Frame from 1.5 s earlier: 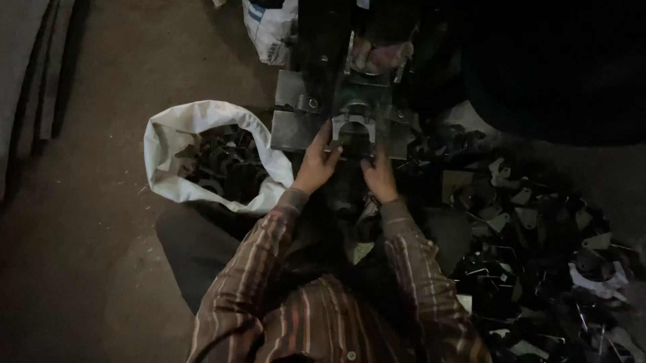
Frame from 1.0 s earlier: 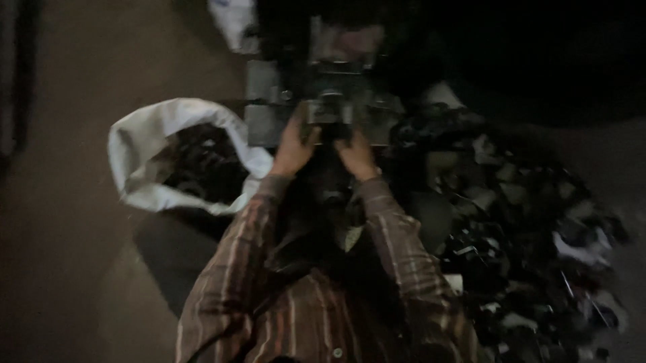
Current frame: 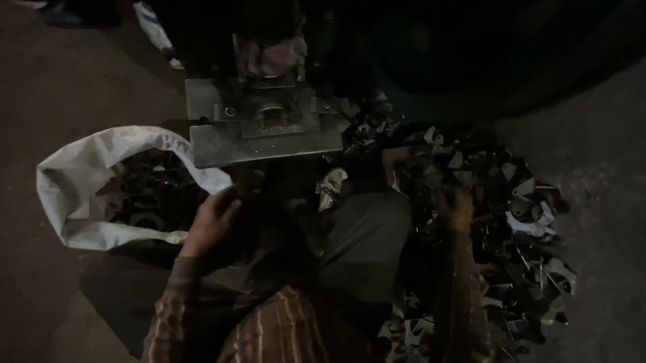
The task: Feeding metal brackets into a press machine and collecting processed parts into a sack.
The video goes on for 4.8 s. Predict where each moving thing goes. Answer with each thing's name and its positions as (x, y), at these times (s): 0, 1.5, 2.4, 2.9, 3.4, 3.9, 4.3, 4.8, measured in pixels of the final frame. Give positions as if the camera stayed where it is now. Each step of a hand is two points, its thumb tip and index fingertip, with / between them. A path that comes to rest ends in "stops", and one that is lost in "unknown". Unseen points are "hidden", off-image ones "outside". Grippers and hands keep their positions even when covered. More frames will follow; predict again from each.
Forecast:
metal bracket: hidden hidden (306, 153) (273, 114) (236, 137) hidden hidden hidden
metal bracket: hidden hidden hidden hidden hidden hidden (371, 140) (272, 127)
left hand: (238, 204)/(235, 187) (228, 140)/(230, 136) (293, 177)/(282, 143) (261, 131)/(243, 108) (205, 148)/(209, 126) (211, 180)/(208, 164) (300, 181)/(290, 145) (256, 149)/(246, 127)
right hand: (439, 194)/(445, 185) (307, 149)/(314, 123) (329, 148)/(327, 146) (291, 137)/(305, 134) (298, 156)/(302, 135) (398, 164)/(400, 159) (372, 148)/(373, 140) (288, 143)/(307, 125)

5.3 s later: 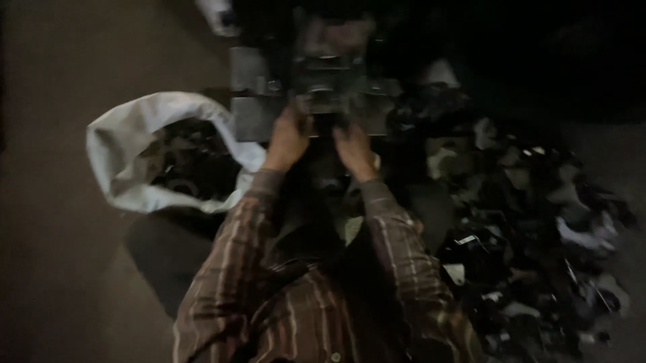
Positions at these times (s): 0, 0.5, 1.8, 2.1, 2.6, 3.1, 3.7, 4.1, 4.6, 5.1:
white woven sack: (172, 153) (172, 153) (172, 153) (172, 153) (172, 153) (172, 153) (169, 189) (144, 171) (169, 168) (153, 175)
metal bracket: hidden hidden (319, 109) (319, 100) (275, 135) (178, 164) hidden hidden hidden hidden
left hand: (309, 119)/(303, 96) (177, 136)/(150, 117) (303, 127)/(293, 105) (303, 119)/(289, 91) (253, 142)/(252, 128) (183, 165)/(149, 146) (160, 212)/(124, 236) (131, 213)/(108, 216) (152, 211)/(136, 205) (129, 158)/(105, 137)
right hand: (336, 129)/(346, 123) (455, 166)/(449, 156) (347, 125)/(351, 116) (339, 119)/(343, 103) (329, 155)/(324, 140) (317, 195)/(317, 183) (250, 197)/(244, 198) (225, 164)/(225, 151) (236, 166)/(239, 151) (245, 180)/(254, 160)

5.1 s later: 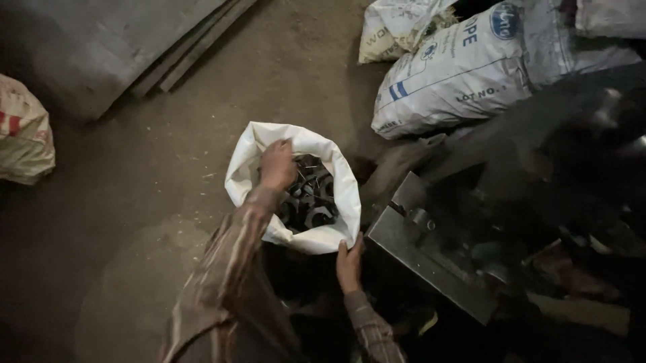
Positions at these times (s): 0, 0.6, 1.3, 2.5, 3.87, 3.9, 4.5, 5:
white woven sack: (295, 188) (292, 198) (340, 197) stops
left hand: (288, 161)/(289, 137) (327, 131)/(328, 133) (344, 243)/(341, 223) (342, 326)/(348, 307) (326, 322)/(334, 309) (323, 322)/(334, 310) outside outside/(443, 358)
right hand: (342, 242)/(359, 231) (341, 255)/(357, 246) outside outside outside outside outside outside

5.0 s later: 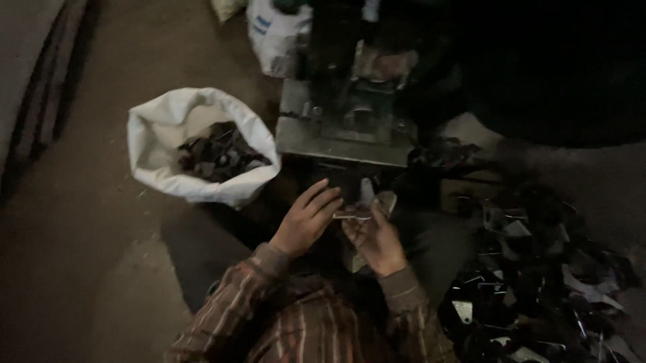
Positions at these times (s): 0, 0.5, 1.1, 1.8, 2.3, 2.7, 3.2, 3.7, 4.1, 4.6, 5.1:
metal bracket: (365, 206) (353, 168) (359, 120) (325, 145) (233, 139) hidden hidden hidden hidden hidden hidden
metal bracket: hidden hidden hidden hidden hidden hidden hidden (359, 137) (358, 130) (272, 129) hidden
left hand: (333, 214)/(341, 198) (338, 177)/(327, 155) (340, 140)/(334, 109) (310, 146)/(306, 128) (234, 147)/(223, 121) (304, 223)/(307, 209) (320, 217)/(324, 200) (340, 152)/(332, 128) (339, 140)/(330, 112) (257, 141)/(261, 128) (258, 154)/(251, 133)
right hand: (377, 200)/(358, 199) (362, 193)/(376, 175) (368, 142)/(383, 126) (376, 183)/(378, 168) (381, 210)/(379, 192) (510, 225)/(505, 222) (526, 231)/(540, 223) (376, 152)/(388, 142) (369, 146)/(379, 127) (436, 176)/(438, 160) (490, 235)/(493, 237)

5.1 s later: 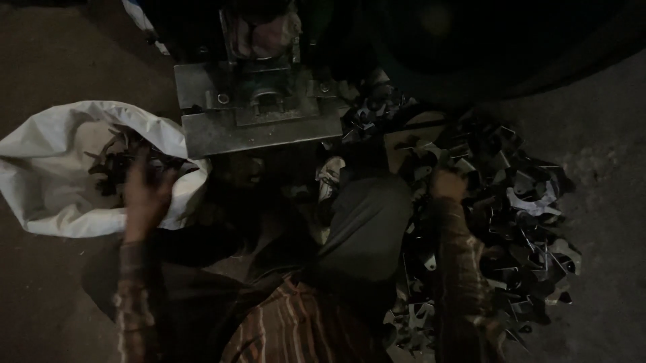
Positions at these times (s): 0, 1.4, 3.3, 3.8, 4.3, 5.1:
metal bracket: hidden hidden (403, 140) (269, 116) (275, 109) hidden
left hand: (174, 173)/(158, 151) (263, 129)/(244, 99) (283, 200)/(272, 171) (259, 136)/(244, 115) (263, 125)/(241, 102) (199, 165)/(194, 148)
right hand: (441, 178)/(444, 179) (300, 138)/(315, 119) (408, 147)/(416, 142) (286, 134)/(299, 116) (286, 127)/(295, 110) (407, 164)/(413, 162)

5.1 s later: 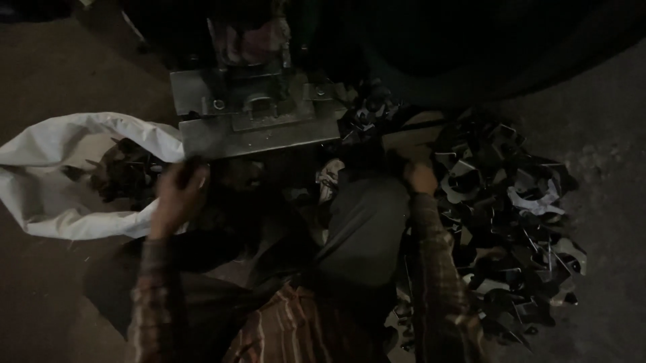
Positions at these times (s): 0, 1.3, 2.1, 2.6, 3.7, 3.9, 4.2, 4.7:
metal bracket: hidden hidden hidden (421, 168) (275, 115) (279, 113) (250, 145) hidden
left hand: (200, 172)/(195, 155) (257, 134)/(243, 112) (202, 191)/(191, 168) (269, 207)/(269, 181) (263, 135)/(247, 111) (267, 138)/(246, 109) (219, 143)/(220, 129) (172, 168)/(163, 150)
right hand: (405, 166)/(412, 164) (292, 141)/(300, 134) (457, 201)/(465, 196) (440, 185)/(436, 173) (298, 147)/(306, 126) (300, 144)/(308, 124) (308, 161)/(309, 135) (429, 182)/(433, 184)

